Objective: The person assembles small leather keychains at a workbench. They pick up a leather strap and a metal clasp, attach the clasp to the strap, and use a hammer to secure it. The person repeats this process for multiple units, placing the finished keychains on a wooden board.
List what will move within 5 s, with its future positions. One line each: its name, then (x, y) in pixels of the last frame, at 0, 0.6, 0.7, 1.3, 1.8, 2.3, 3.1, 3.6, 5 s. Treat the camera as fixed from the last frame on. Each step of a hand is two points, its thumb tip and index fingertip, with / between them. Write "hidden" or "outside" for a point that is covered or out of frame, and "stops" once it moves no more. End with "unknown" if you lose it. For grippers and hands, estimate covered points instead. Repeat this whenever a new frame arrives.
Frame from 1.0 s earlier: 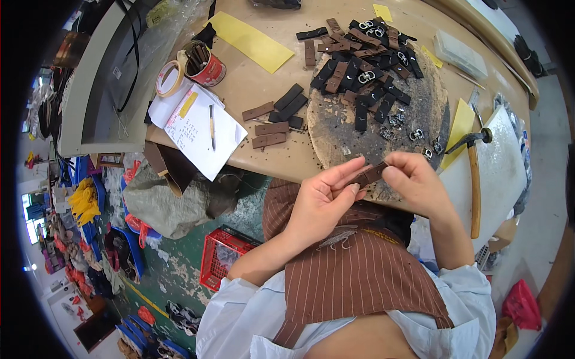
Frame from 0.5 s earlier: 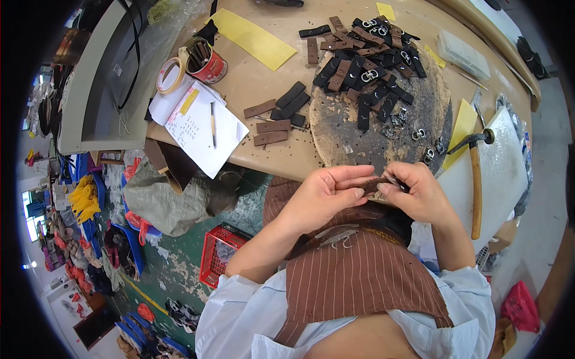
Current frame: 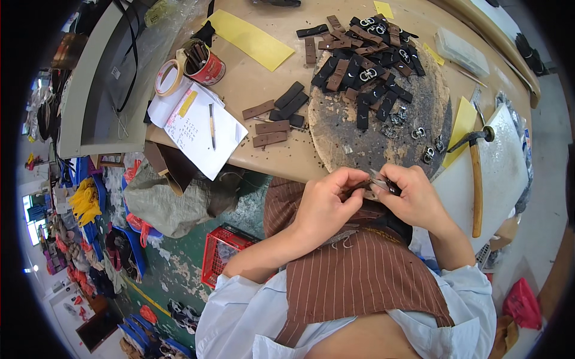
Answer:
brown leather strap with metal clasp: (367, 187) (380, 186) (377, 185) (383, 84) stops
small dark thread snips: (385, 184) (400, 176) (408, 176) (425, 124) (437, 147) (389, 206) hidden hidden hidden
left hand: (361, 193)/(363, 175) (361, 196)/(365, 178) (363, 193)/(367, 176) (480, 262)/(518, 221) (389, 331)/(420, 321) (361, 193)/(361, 191) (353, 156)/(358, 156) (378, 207)/(389, 164) (365, 209)/(374, 193)
right hand: (379, 190)/(386, 187) (392, 184)/(386, 188) (389, 178)/(386, 187) (415, 121)/(418, 110) (417, 140)/(417, 133) (383, 211)/(381, 193) (393, 205)/(404, 206) (376, 224)/(379, 207) (391, 224)/(395, 220)

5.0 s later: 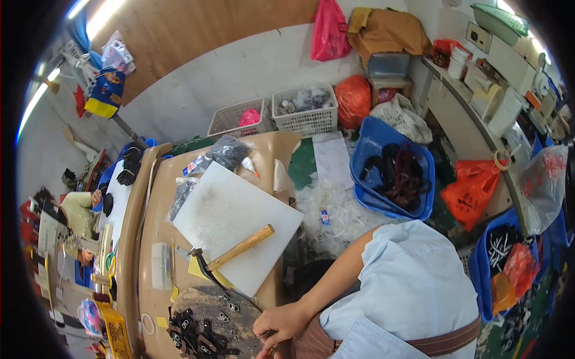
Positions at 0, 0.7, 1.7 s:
left hand: (277, 351)/(269, 344) outside/(279, 357) outside
right hand: (271, 346)/(273, 338) outside/(273, 356) (262, 334)/(257, 337)

